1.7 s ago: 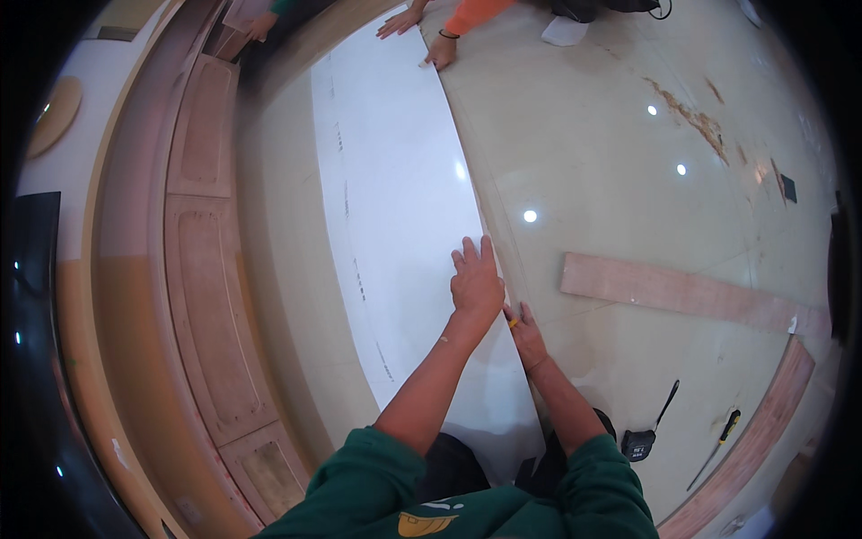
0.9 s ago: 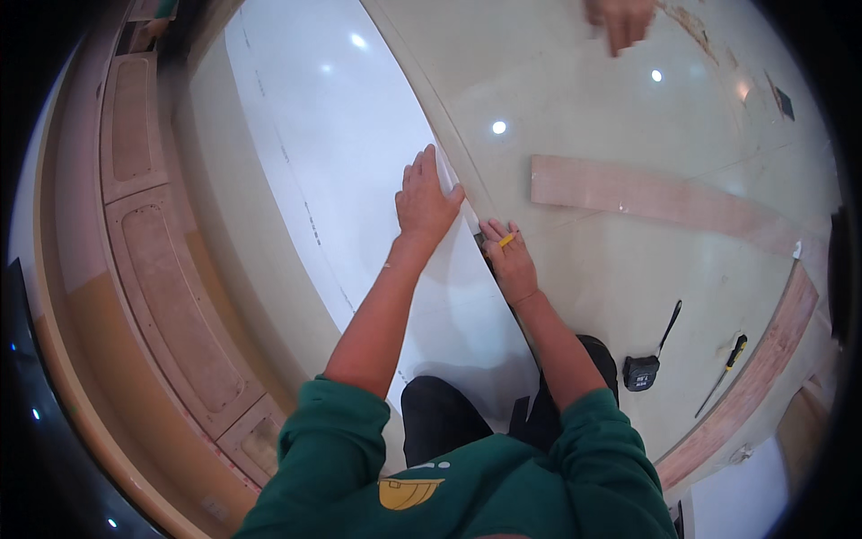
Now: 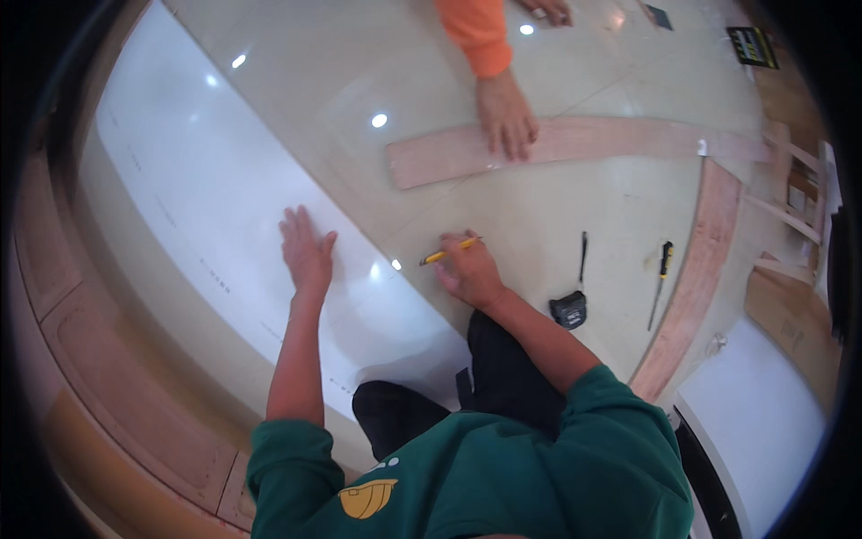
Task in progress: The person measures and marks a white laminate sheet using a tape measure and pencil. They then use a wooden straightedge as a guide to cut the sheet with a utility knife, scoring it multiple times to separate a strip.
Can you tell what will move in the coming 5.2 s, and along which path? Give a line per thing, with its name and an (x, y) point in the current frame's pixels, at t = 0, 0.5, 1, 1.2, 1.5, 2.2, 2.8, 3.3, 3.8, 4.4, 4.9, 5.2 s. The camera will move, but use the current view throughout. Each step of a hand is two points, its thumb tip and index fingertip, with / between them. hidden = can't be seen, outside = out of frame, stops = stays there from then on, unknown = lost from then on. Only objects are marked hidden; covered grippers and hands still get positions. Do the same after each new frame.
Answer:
yellow pencil: (451, 251) (550, 271) stops
long narrow wooden straightedge: (620, 136) (620, 136) (620, 136) (620, 136) (620, 136) (620, 136) (620, 136) (345, 44) (220, 199) (264, 526) outside outside
left hand: (332, 234)/(299, 207) (320, 233)/(297, 209) (373, 376)/(358, 357) (377, 401)/(363, 389) (370, 389)/(357, 376) (386, 393)/(351, 386) (391, 407)/(364, 399) (391, 393)/(362, 386) (361, 372)/(354, 355) (346, 503)/(353, 466) outside/(366, 534) outside
right hand: (444, 255)/(448, 238) (586, 280)/(592, 267) (569, 360)/(563, 357) (558, 398)/(537, 395) (547, 408)/(536, 398) (547, 401)/(540, 394) (586, 393)/(609, 372) (514, 236)/(558, 172) (399, 369)/(432, 321) (419, 535)/(405, 500) outside outside

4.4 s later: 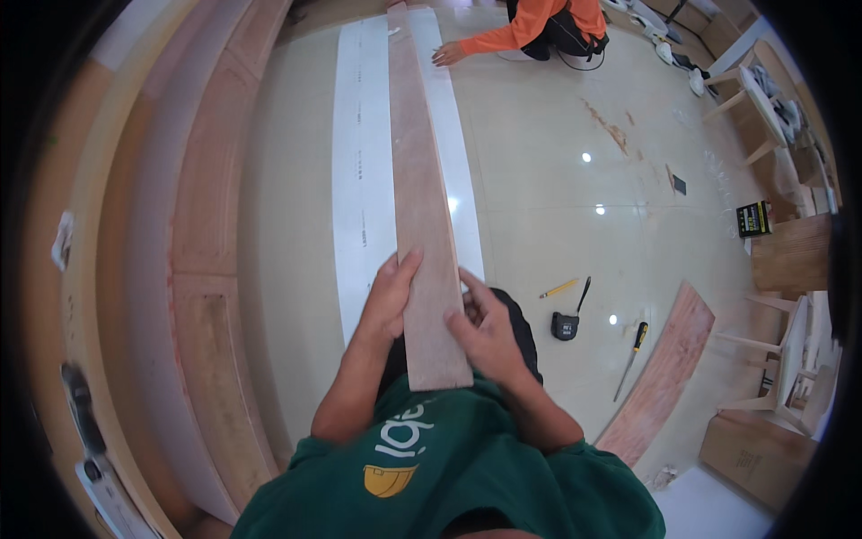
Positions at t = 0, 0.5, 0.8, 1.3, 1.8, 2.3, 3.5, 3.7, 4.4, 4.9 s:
long narrow wooden straightedge: (418, 162) (424, 237) (433, 223) (447, 216) (448, 200) (517, 174) (496, 234) (448, 209) (407, 203) (406, 163)
left hand: (419, 246)/(428, 247) (425, 277)/(431, 255) (417, 259)/(462, 243) (410, 236)/(474, 215) (411, 234)/(468, 206) (525, 237)/(524, 206) (422, 206)/(453, 206) (402, 199)/(458, 197) (365, 223)/(418, 235) (438, 273)/(399, 252)
right hand: (446, 317)/(457, 277) (469, 345)/(451, 309) (506, 337)/(482, 295) (518, 318)/(485, 270) (542, 305)/(501, 248) (572, 297)/(534, 277) (515, 300)/(487, 305) (488, 309)/(456, 305) (421, 352)/(454, 292) (443, 349)/(457, 318)

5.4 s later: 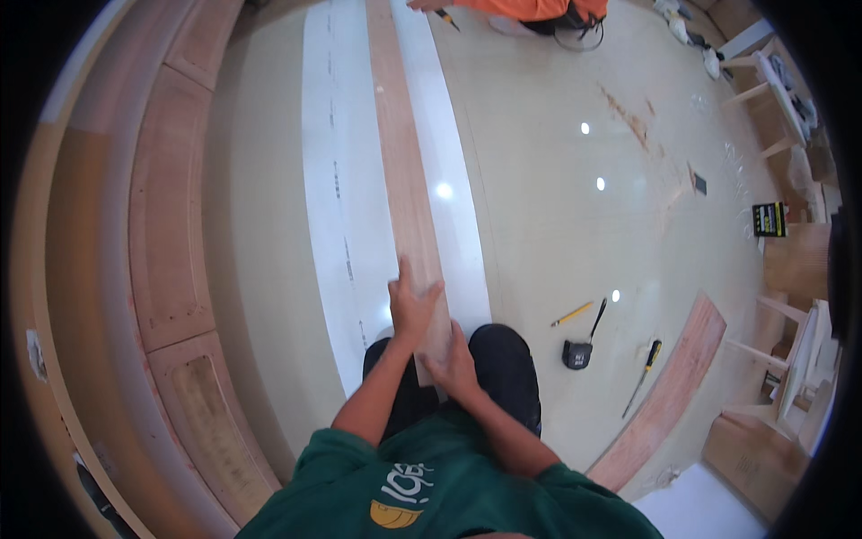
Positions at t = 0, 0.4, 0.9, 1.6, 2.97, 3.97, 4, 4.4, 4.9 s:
long narrow wooden straightedge: (403, 162) (402, 178) (396, 173) (395, 142) (393, 129) (399, 149) (397, 142) (385, 71) (386, 70)
left hand: (437, 286)/(399, 258) (418, 277)/(388, 261) (394, 264)/(372, 249) (391, 124)/(374, 109) (391, 134)/(377, 116) (401, 104)/(397, 97) (402, 95)/(397, 89) (397, 83)/(396, 79) (398, 85)/(396, 80)
right hand: (433, 352)/(452, 320) (427, 337)/(444, 306) (430, 342)/(442, 311) (400, 272)/(422, 239) (403, 280)/(420, 249) (486, 157)/(501, 147) (485, 158)/(500, 147) (488, 171)/(501, 158) (451, 49)/(465, 54)

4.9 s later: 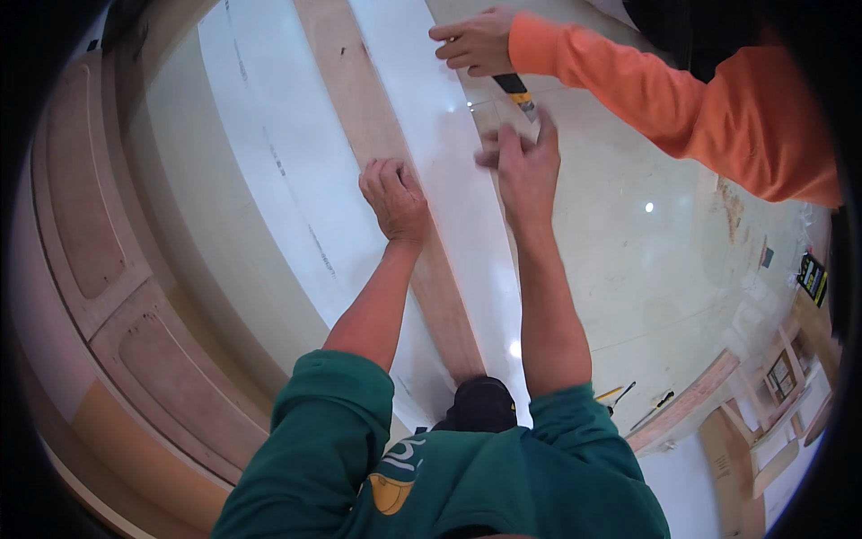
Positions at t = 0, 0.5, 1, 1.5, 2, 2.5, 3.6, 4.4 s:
long narrow wooden straightedge: (377, 141) (367, 124) (372, 121) (366, 113) (357, 94) (358, 95) (361, 96) (364, 120)
black and yellow utility knife: (513, 88) (498, 57) (483, 29) (489, 40) (490, 47) (490, 45) (491, 47) (490, 38)
left hand: (407, 172)/(401, 164) (405, 176)/(399, 167) (412, 180)/(407, 169) (402, 178)/(393, 169) outside outside outside outside
right hand: (506, 132)/(528, 113) (452, 56)/(450, 59) (491, 60)/(492, 23) (501, 65)/(508, 37) (500, 68)/(508, 40) (503, 65)/(510, 38) (503, 68)/(509, 38) (499, 59)/(504, 33)

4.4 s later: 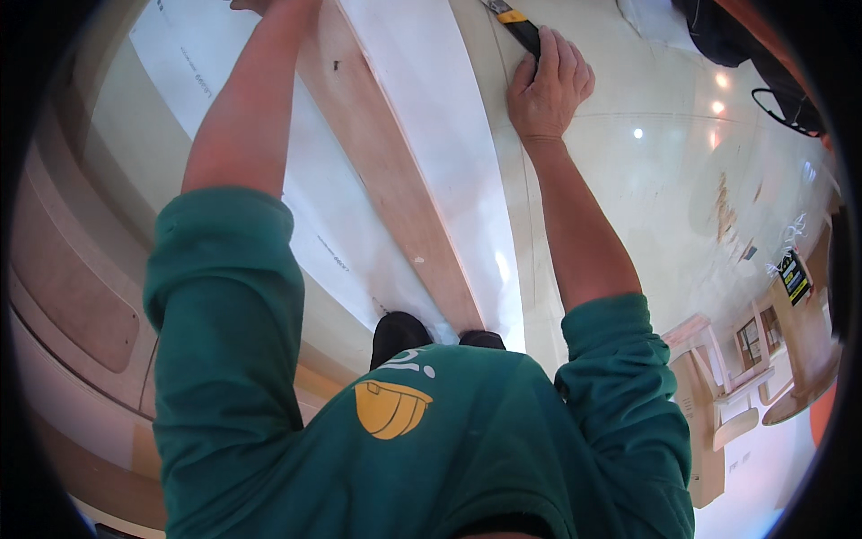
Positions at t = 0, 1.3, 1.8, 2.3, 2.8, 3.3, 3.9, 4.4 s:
long narrow wooden straightedge: (364, 121) (353, 118) (340, 113) (333, 114) (319, 113) (350, 107) (359, 106) (358, 107)
black and yellow utility knife: (520, 28) (523, 31) hidden hidden hidden (540, 24) (532, 44) (526, 42)
right hand: (528, 57)/(540, 30) (523, 55)/(544, 31) (527, 47)/(548, 28) (530, 46)/(551, 31) (532, 52)/(553, 36) (536, 55)/(559, 34) (537, 69)/(557, 48) (534, 71)/(554, 46)

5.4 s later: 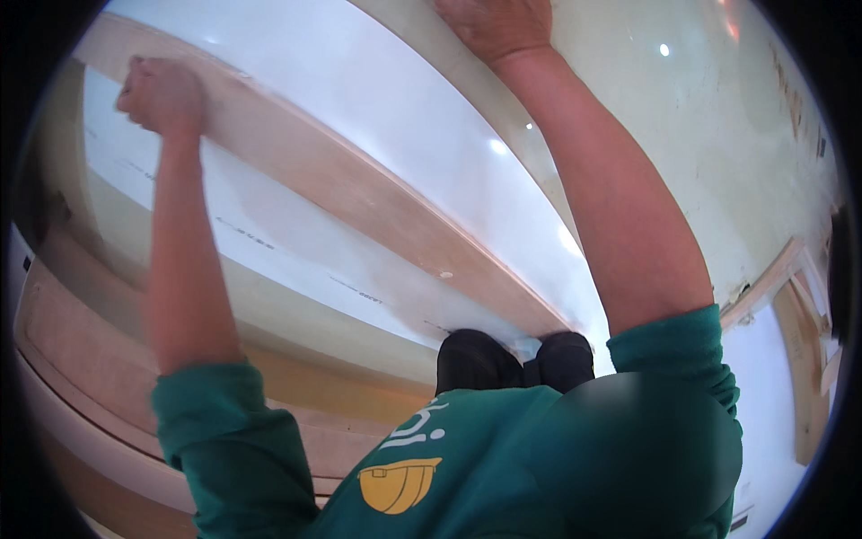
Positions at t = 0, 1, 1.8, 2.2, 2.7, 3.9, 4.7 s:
long narrow wooden straightedge: (303, 155) (273, 121) (271, 130) (273, 131) (279, 128) (294, 147) (312, 144)
black and yellow utility knife: hidden (156, 1) hidden hidden outside (255, 63) (439, 201)
left hand: (153, 60)/(146, 58) (199, 51)/(178, 50) (205, 54)/(180, 51) (207, 54)/(180, 51) (210, 52)/(181, 49) (191, 53)/(166, 50) (176, 51)/(164, 45)
right hand: outside (155, 16)/outside (133, 3)/outside (138, 3)/outside (143, 5)/outside (265, 86)/(289, 76) (444, 227)/(461, 221)

